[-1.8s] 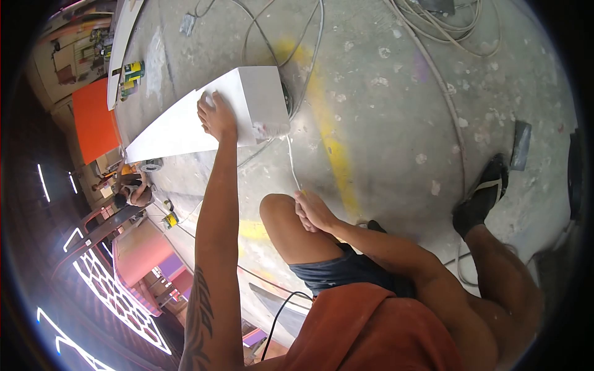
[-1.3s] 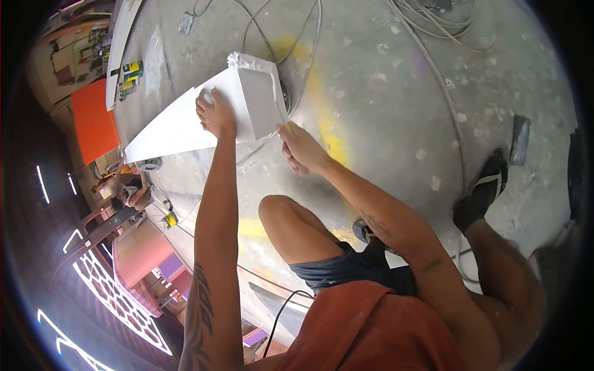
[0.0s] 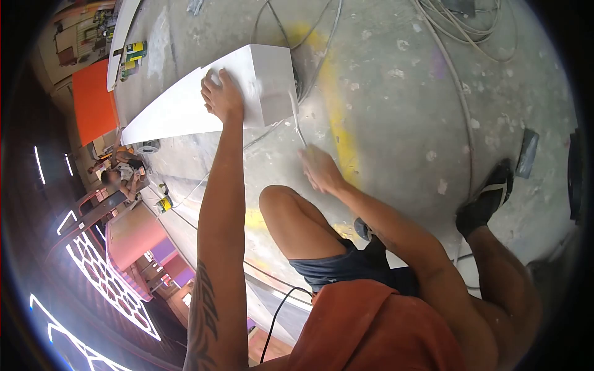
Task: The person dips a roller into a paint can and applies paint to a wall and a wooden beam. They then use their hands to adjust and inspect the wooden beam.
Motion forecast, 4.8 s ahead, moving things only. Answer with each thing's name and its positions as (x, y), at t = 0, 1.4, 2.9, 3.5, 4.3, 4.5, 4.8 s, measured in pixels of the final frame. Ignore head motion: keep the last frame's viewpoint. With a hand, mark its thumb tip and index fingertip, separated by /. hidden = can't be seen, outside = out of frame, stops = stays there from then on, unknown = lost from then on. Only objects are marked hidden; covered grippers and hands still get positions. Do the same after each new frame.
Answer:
small paint roller with red handle: (295, 111) (316, 144) (293, 112) (313, 136) (320, 131) (338, 98) (345, 93)
long curved white wooden beam: (200, 102) hidden (203, 99) (191, 105) (187, 112) (189, 109) (179, 117)
right hand: (302, 152)/(305, 161) (319, 180)/(320, 190) (300, 143)/(303, 155) (312, 172)/(315, 181) (323, 173)/(327, 183) (332, 145)/(335, 155) (337, 143)/(338, 149)

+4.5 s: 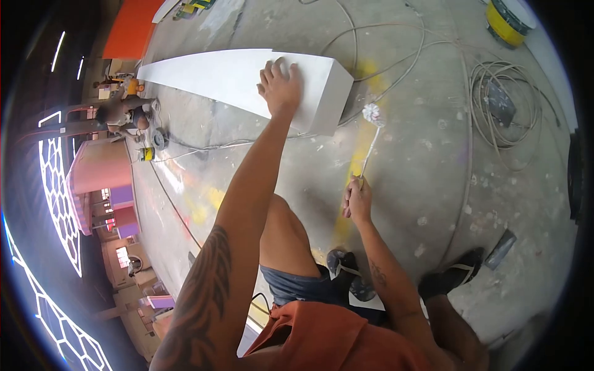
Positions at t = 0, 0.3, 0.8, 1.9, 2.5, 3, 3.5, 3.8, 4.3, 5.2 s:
small paint roller with red handle: (373, 141) (382, 140) (427, 132) (449, 147) (529, 48) hidden hidden hidden hidden hidden
long curved white wooden beam: (246, 80) (232, 81) (223, 83) (185, 97) (200, 92) (191, 93) (195, 98) (192, 106) (207, 98) (185, 124)
left hand: (295, 66)/(278, 60) (293, 67)/(277, 60) (291, 67)/(275, 61) (301, 102)/(287, 82) (304, 105)/(290, 84) (300, 106)/(287, 85) (296, 111)/(282, 91) (280, 124)/(255, 114) (274, 121)/(280, 121) (234, 146)/(260, 135)
right hand: (352, 178)/(350, 187) (357, 178)/(355, 183) (379, 158)/(385, 146) (421, 171)/(417, 175) (544, 72)/(524, 66) (515, 168)/(506, 166) (419, 195)/(428, 188) (341, 137)/(361, 128) (295, 49)/(315, 49) (224, 110)/(243, 93)

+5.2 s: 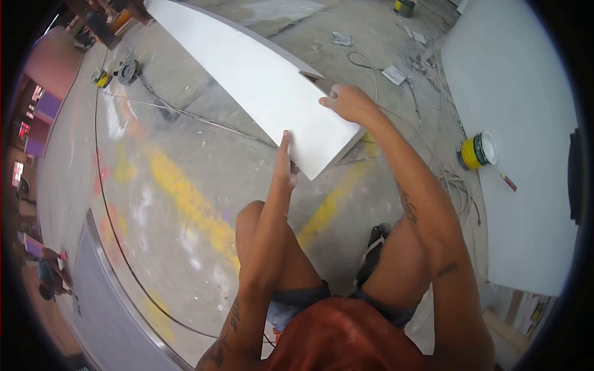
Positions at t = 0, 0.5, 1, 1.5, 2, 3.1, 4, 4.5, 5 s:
long curved white wooden beam: (255, 79) (249, 75) (245, 53) (274, 48) (282, 58) (272, 50) (271, 55) (266, 50) (266, 49)
left hand: (288, 131)/(298, 136) (275, 132)/(284, 130) (289, 130)/(307, 121) (338, 112)/(348, 124) (340, 121)/(341, 138) (328, 152)/(325, 145) (331, 153)/(326, 144) (329, 156)/(326, 147) (330, 156)/(328, 149)
right hand: (322, 102)/(336, 103) (308, 104)/(324, 100) (302, 116)/(314, 103) (354, 99)/(362, 92) (358, 108)/(366, 100) (357, 112)/(366, 104) (361, 114)/(366, 108) (361, 109)/(366, 103) (359, 105)/(363, 93)

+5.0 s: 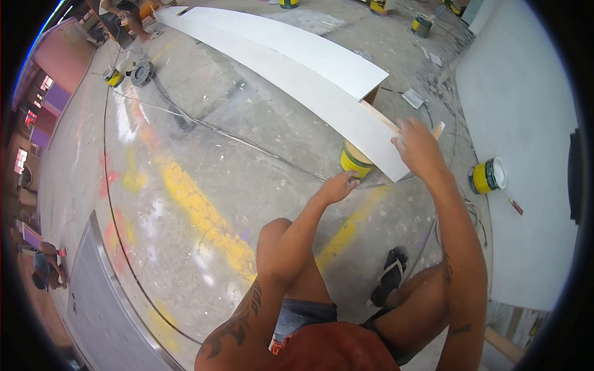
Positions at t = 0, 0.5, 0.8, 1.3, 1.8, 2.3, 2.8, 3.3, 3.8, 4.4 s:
long curved white wooden beam: (297, 67) (239, 76) stops
left hand: (358, 182)/(355, 175) (365, 189)/(358, 193) (362, 219)/(360, 211) (367, 218)/(364, 209) (366, 217)/(364, 210) (353, 215)/(349, 209) (403, 284)/(397, 279) (530, 260)/(516, 263) (493, 269)/(474, 266) (488, 61)/(481, 69)
right hand: (398, 139)/(403, 127) (498, 140)/(498, 159) (485, 240)/(482, 243) (490, 236)/(488, 236) (509, 236)/(508, 245) (461, 261)/(458, 263) (424, 282)/(422, 281) (494, 308)/(486, 311) (560, 225)/(555, 228) (556, 155)/(551, 157)

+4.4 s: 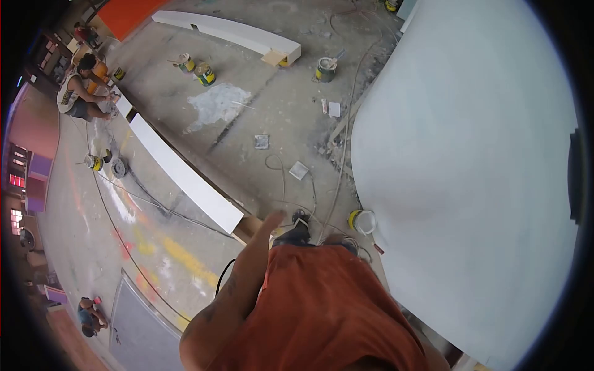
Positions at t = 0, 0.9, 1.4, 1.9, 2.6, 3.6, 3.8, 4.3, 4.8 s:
dark gray sandpaper sheet: (331, 252) (331, 252) (331, 252) (331, 252) (331, 252) (331, 252) (331, 252) (329, 245) (345, 205)
left hand: (287, 213)/(285, 215) (297, 173)/(294, 178) (291, 122)/(292, 127) (310, 131)/(310, 134) (349, 123)/(344, 124) (304, 209)/(299, 216) (306, 213)/(300, 217) (307, 203)/(302, 210) (342, 186)/(348, 193)
right hand: (352, 256)/(354, 253) (360, 122)/(359, 126) (310, 72)/(309, 75) (285, 69)/(285, 72) (282, 95)/(281, 95) (333, 258)/(330, 257) (331, 261)/(330, 263) (328, 245)/(326, 249) (343, 206)/(342, 210)

